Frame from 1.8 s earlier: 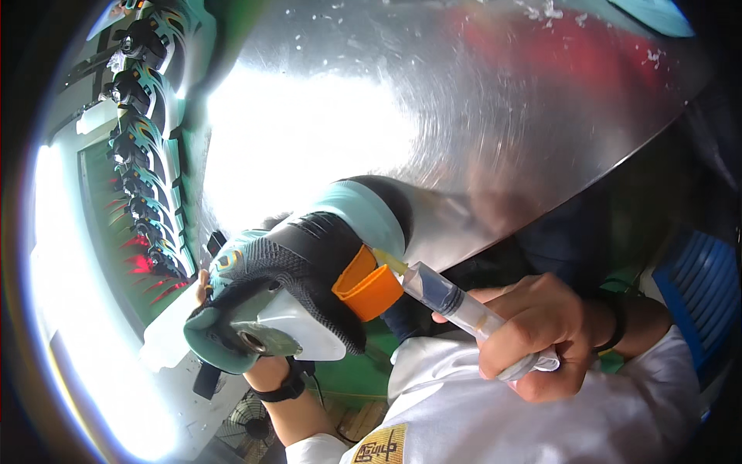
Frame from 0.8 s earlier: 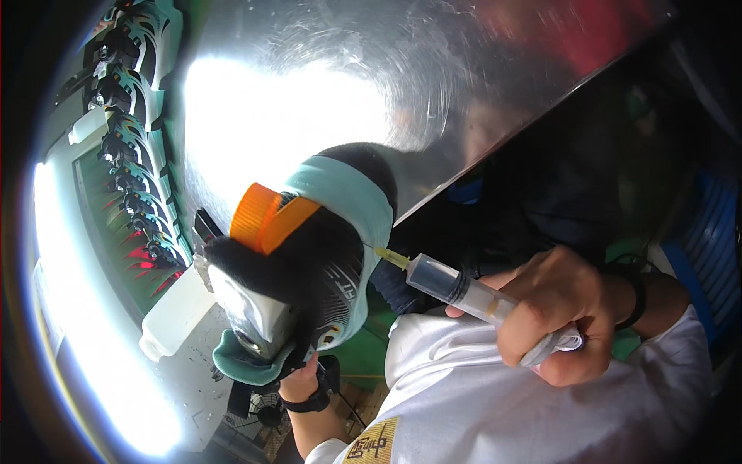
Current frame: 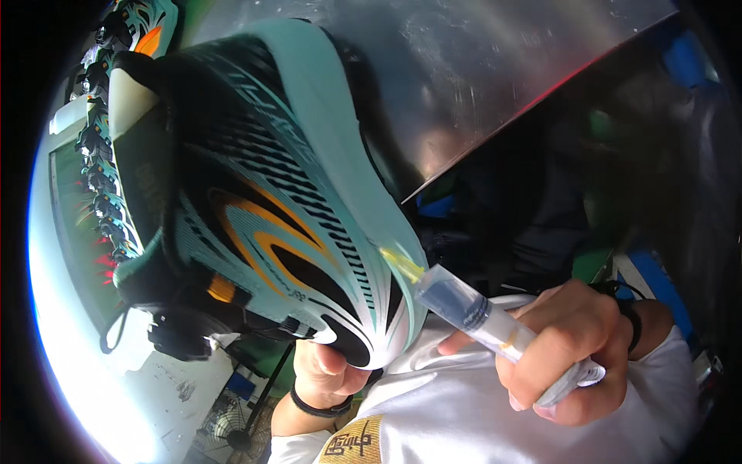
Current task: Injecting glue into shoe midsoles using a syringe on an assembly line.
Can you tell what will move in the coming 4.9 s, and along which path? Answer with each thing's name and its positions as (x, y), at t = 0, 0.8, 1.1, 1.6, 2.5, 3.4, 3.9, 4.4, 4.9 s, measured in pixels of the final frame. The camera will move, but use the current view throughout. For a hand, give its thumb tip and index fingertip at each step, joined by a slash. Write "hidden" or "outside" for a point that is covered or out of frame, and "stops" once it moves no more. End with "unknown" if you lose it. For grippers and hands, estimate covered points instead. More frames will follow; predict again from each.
glue syringe with yellow needle: (487, 321) (564, 376) (586, 371) (610, 345) (575, 326) outside outside outside (578, 5)
black, white and teal sneaker: (272, 197) (318, 166) (371, 141) (421, 102) (417, 19) hidden hidden hidden hidden
black, white and teal sneaker: hidden hidden hidden hidden hidden hidden hidden (223, 58) (277, 84)
left hand: (308, 362)/(349, 283) (391, 354)/(443, 191) (459, 356)/(514, 141) (558, 309)/(571, 88) (635, 42)/(620, 3) unknown
right hand: (539, 400)/(522, 403) (577, 447)/(576, 450) (598, 446)/(595, 449) (606, 448)/(613, 438) (538, 395)/(545, 403) (550, 83)/(544, 43) (498, 78)/(488, 39) (493, 52)/(494, 28) (580, 80)/(571, 55)

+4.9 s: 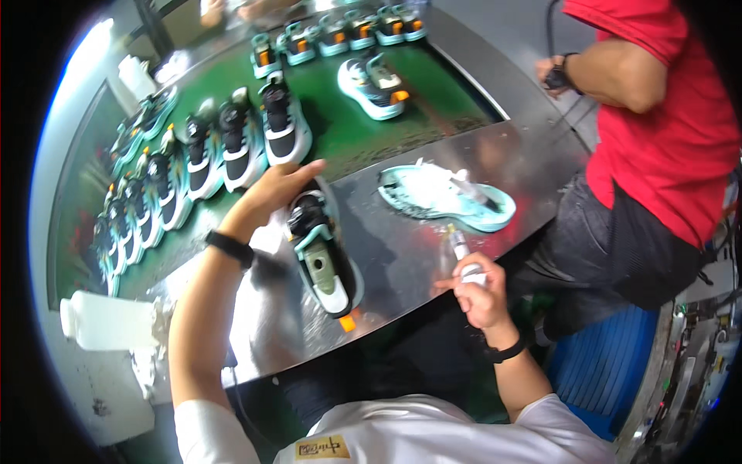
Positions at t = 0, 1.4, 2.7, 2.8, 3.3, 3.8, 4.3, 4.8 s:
glue syringe with yellow needle: (464, 255) (443, 295) (437, 316) (435, 312) (425, 328) (433, 334) (446, 354) (470, 366)
black, white and teal sneaker: (325, 255) (349, 251) (322, 290) (314, 297) (291, 335) (315, 333) (318, 316) (349, 306)
left hand: (313, 167)/(299, 185) (318, 252)/(349, 173) (261, 194)/(261, 188) (256, 235)/(250, 208) (242, 331)/(239, 325) (331, 408)/(320, 377) (360, 386)/(358, 361) (403, 367)/(396, 338)
right hand: (459, 284)/(457, 275) (465, 350)/(459, 343) (470, 344)/(464, 337) (469, 337)/(460, 330) (459, 351)/(450, 348) (465, 362)/(455, 360) (479, 380)/(465, 376) (492, 398)/(492, 388)

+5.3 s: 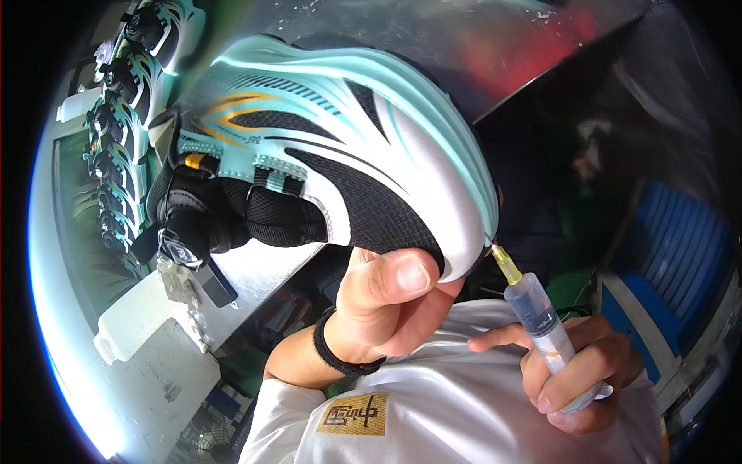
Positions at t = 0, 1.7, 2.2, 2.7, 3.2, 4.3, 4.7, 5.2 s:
glue syringe with yellow needle: (546, 332) (555, 182) (450, 25) (421, 15) (404, 49) (466, 20) (479, 13) (487, 4)
black, white and teal sneaker: (325, 162) outside outside stops
black, white and teal sneaker: hidden hidden hidden hidden hidden outside outside (288, 61)
left hand: (417, 263)/(443, 163) outside unknown
right hand: (548, 415)/(553, 410) (538, 281)/(531, 267) (468, 105)/(452, 82) (431, 96)/(415, 77) (425, 113)/(411, 92) (453, 99)/(451, 70) (469, 82)/(466, 61) (476, 57)/(474, 43)

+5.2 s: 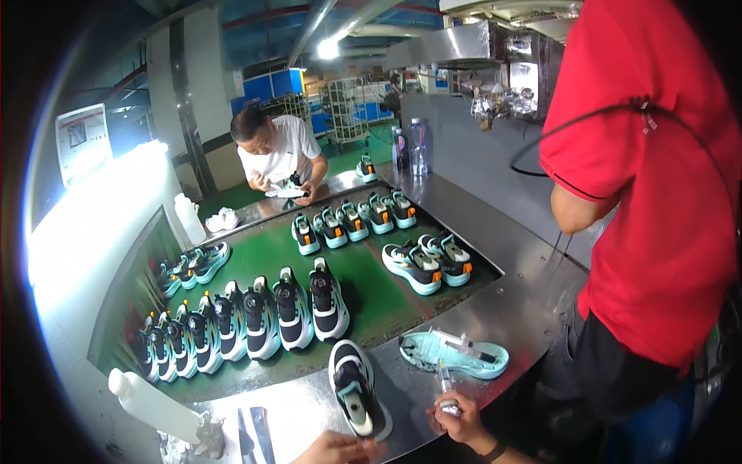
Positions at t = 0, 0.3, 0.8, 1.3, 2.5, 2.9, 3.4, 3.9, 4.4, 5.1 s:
glue syringe with yellow needle: (446, 389) (456, 395) (441, 408) (409, 422) (407, 428) (429, 452) (438, 443) (428, 459) (435, 456) (442, 459)
black, white and teal sneaker: (358, 392) (362, 399) (363, 414) (365, 428) (354, 415) (353, 418) (328, 454) outside outside (351, 452)
left hand: (360, 438)/(362, 440) (325, 347)/(322, 359) (376, 380)/(366, 360) (377, 425)/(381, 391) (336, 375)/(340, 357) (320, 355)/(327, 351) (279, 384)/(293, 396) (263, 449)/(278, 454) outside outside
right hand: (437, 412)/(438, 406) (450, 414)/(447, 411) (463, 439)/(454, 438) (458, 453)/(435, 457) (443, 437)/(435, 453) (462, 452)/outside (468, 440)/(460, 460) outside outside outside

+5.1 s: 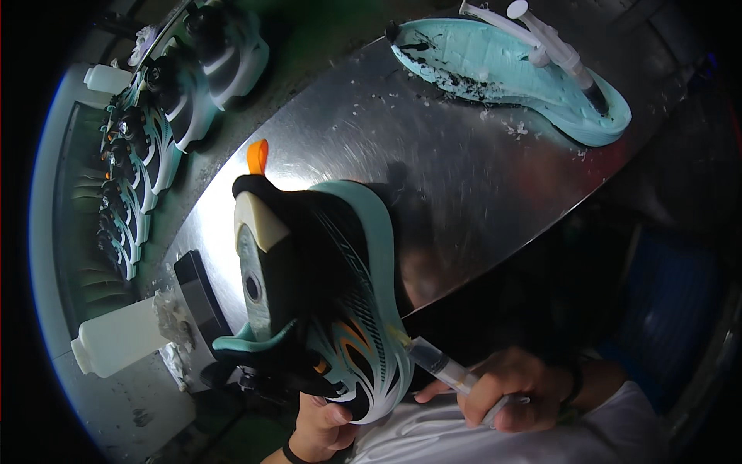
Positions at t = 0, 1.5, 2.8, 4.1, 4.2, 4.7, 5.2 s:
glue syringe with yellow needle: (452, 374) (550, 398) (521, 376) (502, 162) (502, 159) (486, 175) (484, 171)
black, white and teal sneaker: (230, 49) (230, 49) (230, 49) (282, 20) (289, 23) (277, 28) (277, 28)
black, white and teal sneaker: (319, 296) (391, 250) (428, 197) hidden hidden hidden hidden
left hand: (340, 412)/(351, 357) (475, 361)/(478, 266) (526, 268)/(521, 225) (271, 42)/(271, 63) (281, 47)/(274, 72) outside outside
right hand: (496, 422)/(470, 420) (583, 455)/(555, 452) (507, 428)/(501, 416) (472, 224)/(471, 167) (476, 223)/(475, 166) (460, 237)/(460, 171) (463, 271)/(471, 202)

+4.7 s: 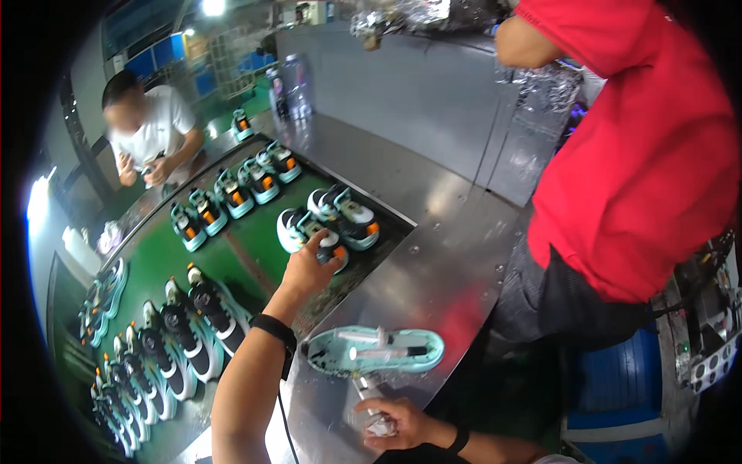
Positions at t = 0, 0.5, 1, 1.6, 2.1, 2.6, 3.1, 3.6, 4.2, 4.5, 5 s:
glue syringe with yellow needle: (372, 406) (371, 404) (387, 390) (392, 444) outside outside outside outside outside (393, 459) outside
black, white and teal sneaker: (311, 238) (285, 269) (295, 438) (306, 459) outside outside (286, 461) (295, 456) (298, 459) outside outside
left hand: (339, 259)/(323, 233) (271, 267)/(271, 263) outside (299, 428)/(275, 403) outside/(297, 456) outside/(304, 453) (259, 460)/(250, 417) (251, 443)/(249, 409) (211, 405)/(222, 398) (210, 430)/(228, 433) outside
right hand: (369, 442)/(356, 409) (379, 456)/(369, 422) (387, 421)/(385, 412) outside outside outside outside outside outside (425, 452)/outside outside

